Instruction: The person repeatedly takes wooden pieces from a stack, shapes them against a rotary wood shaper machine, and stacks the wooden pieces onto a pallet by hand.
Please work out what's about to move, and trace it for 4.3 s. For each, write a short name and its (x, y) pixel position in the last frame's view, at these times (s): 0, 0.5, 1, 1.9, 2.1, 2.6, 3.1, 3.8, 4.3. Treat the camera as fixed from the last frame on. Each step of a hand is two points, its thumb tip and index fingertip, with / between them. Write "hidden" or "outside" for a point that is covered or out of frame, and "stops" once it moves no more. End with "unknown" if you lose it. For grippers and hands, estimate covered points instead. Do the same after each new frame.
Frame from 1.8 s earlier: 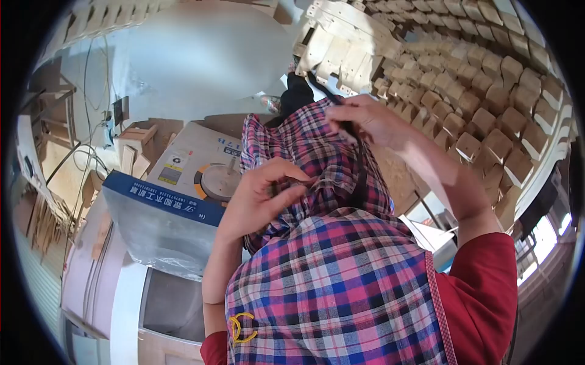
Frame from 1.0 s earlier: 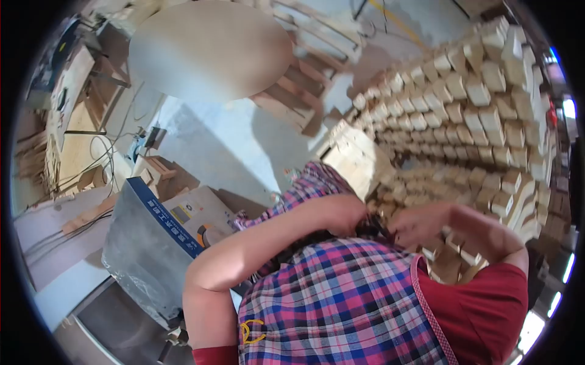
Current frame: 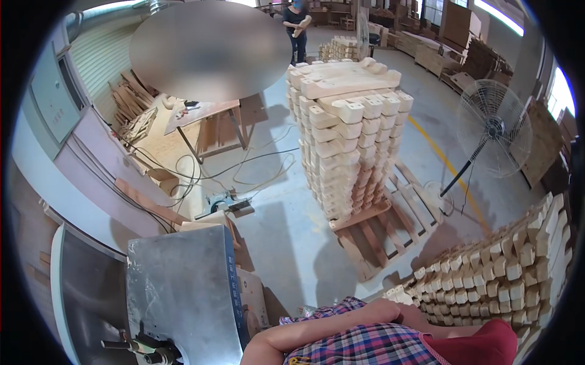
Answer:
shaped pale wooden piece: (352, 83) (352, 83) (352, 83) (342, 78) (325, 72) (226, 125) (199, 270) (181, 302) (172, 303)
left hand: (392, 320)/(389, 320) (375, 307)/(374, 307) (365, 244)/(366, 249) (305, 195)/(311, 194) (308, 179)/(313, 177) (288, 115)/(275, 110) (211, 267)/(210, 264) (176, 312)/(183, 309) (163, 320)/(172, 319)
right hand: (387, 322)/(391, 316) (372, 313)/(373, 310) (373, 259)/(369, 255) (310, 81)/(300, 76) (298, 64)/(296, 71) (186, 92)/(176, 116) (217, 263)/(187, 252) (210, 285)/(183, 285) (191, 279)/(169, 284)

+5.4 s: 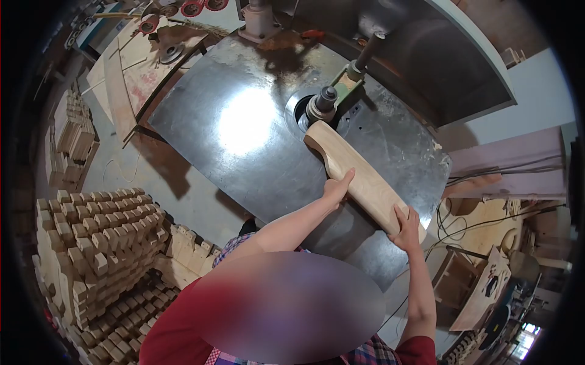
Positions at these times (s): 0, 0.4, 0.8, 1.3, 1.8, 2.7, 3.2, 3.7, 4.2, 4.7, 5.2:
shaped pale wooden piece: (362, 180) (356, 167) (346, 166) (269, 138) (237, 108) (229, 95) (232, 90) (230, 88) (200, 93) (271, 165) (354, 201)
left hand: (349, 171)/(343, 181) (339, 152)/(337, 175) (322, 148)/(320, 169) (238, 118)/(246, 125) (207, 101)/(215, 107) (191, 92)/(199, 99) (197, 93)/(206, 101) (193, 96)/(200, 104) (202, 85)/(202, 98) (272, 167)/(275, 175) (347, 189)/(349, 198)
right hand: (390, 235)/(396, 206) (390, 215)/(388, 185) (377, 213)/(377, 184) (288, 156)/(271, 165) (257, 116)/(249, 126) (239, 99)/(234, 109) (247, 92)/(239, 102) (221, 93)/(222, 98) (194, 97)/(207, 100) (302, 235)/(321, 203) (381, 267)/(393, 244)

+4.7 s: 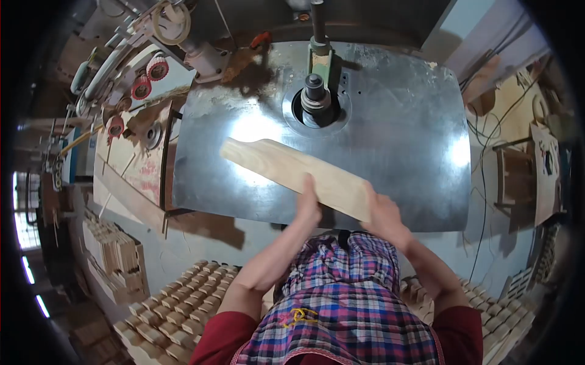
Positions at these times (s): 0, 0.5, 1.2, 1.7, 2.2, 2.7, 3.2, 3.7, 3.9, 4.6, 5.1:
shaped pale wooden piece: (304, 176) (395, 160) (378, 143) (351, 144) (275, 157) (259, 147) (244, 148) (236, 137) (219, 145) (345, 265) (316, 301)
left hand: (306, 177)/(314, 181) (384, 155)/(389, 161) (371, 140)/(376, 152) (340, 145)/(346, 156) (231, 162)/(242, 163) (215, 159)/(225, 159) (201, 163)/(212, 163) (193, 156)/(202, 152) (177, 168)/(186, 159) (353, 318)/(371, 305) (342, 330)/(343, 325)
right hand: (369, 221)/(369, 183) (452, 207)/(450, 180) (441, 186)/(438, 158) (418, 184)/(417, 164) (298, 157)/(292, 172) (275, 137)/(271, 152) (255, 140)/(254, 154) (246, 130)/(245, 145) (223, 165)/(225, 176) (337, 338)/(365, 314) (312, 318)/(325, 324)

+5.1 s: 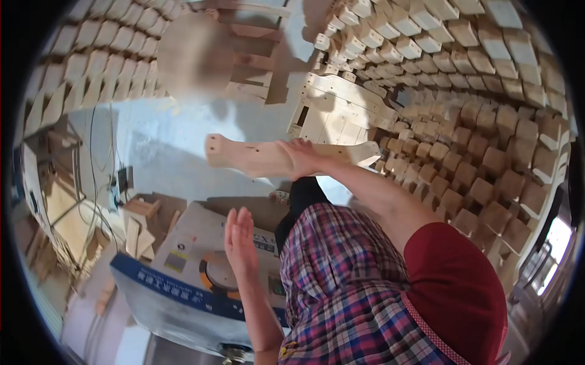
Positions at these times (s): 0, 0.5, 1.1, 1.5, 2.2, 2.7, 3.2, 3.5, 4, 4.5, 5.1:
shaped pale wooden piece: (288, 157) (324, 139) (334, 129) (335, 130) (335, 130) (335, 130) hidden hidden hidden hidden hidden
left hand: (233, 226)/(234, 211) (270, 197)/(271, 193) (270, 195)/(270, 191) (268, 204)/(269, 199) (253, 222)/(254, 215) (209, 279)/(212, 264) (110, 222)/(113, 206) (91, 226)/(94, 213) (77, 222)/(79, 211) unknown
right hand: (294, 177)/(280, 145) (324, 142)/(320, 124) (333, 132)/(333, 119) (316, 128)/(313, 117) (303, 136)/(295, 126) (242, 164)/(235, 153) unknown

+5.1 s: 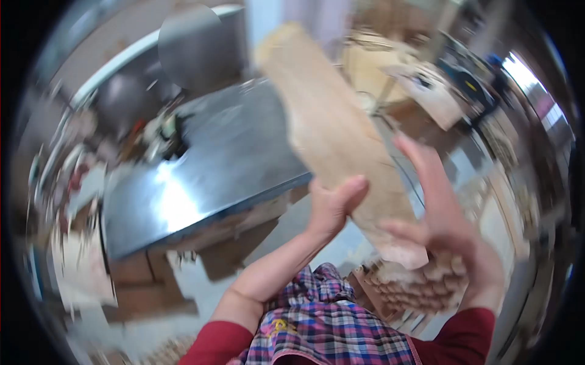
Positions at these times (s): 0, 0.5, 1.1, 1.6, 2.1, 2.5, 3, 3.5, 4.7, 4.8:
shaped pale wooden piece: (338, 146) (236, 181) (229, 143) (225, 142) (222, 152) (207, 151) (202, 169) (162, 185) (133, 194) (133, 192)
left hand: (357, 181)/(351, 165) (217, 170)/(222, 173) (213, 139)/(217, 145) (212, 140)/(216, 147) (210, 152)/(213, 158) (195, 155)/(199, 162) (182, 174)/(188, 178) (137, 200)/(144, 201) (115, 218)/(123, 219) (114, 216)/(122, 217)
right hand: (383, 222)/(398, 138) (271, 233)/(265, 196) (264, 167)/(250, 145) (263, 157)/(247, 139) (264, 161)/(246, 145) (248, 157)/(229, 144) (237, 178)/(230, 169) (170, 178)/(171, 192) (136, 180)/(140, 190) (136, 179)/(140, 189)

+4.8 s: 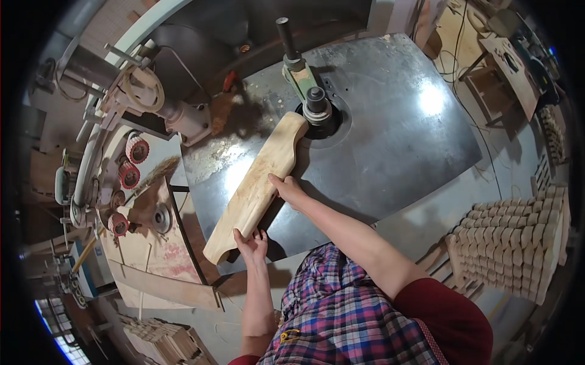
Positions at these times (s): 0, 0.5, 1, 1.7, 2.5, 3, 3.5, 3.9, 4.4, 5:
shaped pale wooden piece: (258, 186) (258, 182) (241, 217) (364, 171) (402, 120) (389, 123) (362, 148) (307, 174) (274, 183) (258, 189)
left hand: (233, 228)/(242, 223) (241, 222)/(251, 217) (224, 230)/(219, 231) (376, 169)/(377, 170) (402, 123)/(409, 130) (386, 126)/(394, 135) (347, 156)/(357, 157) (265, 206)/(271, 202) (241, 221)/(248, 218) (229, 230)/(236, 225)
right hand: (273, 171)/(275, 181) (267, 172)/(273, 179) (241, 211)/(245, 209) (433, 175)/(419, 148) (461, 137)/(451, 118) (450, 135)/(439, 117) (421, 175)/(416, 165) (338, 160)/(337, 179) (300, 166)/(300, 182) (276, 171)/(279, 184)

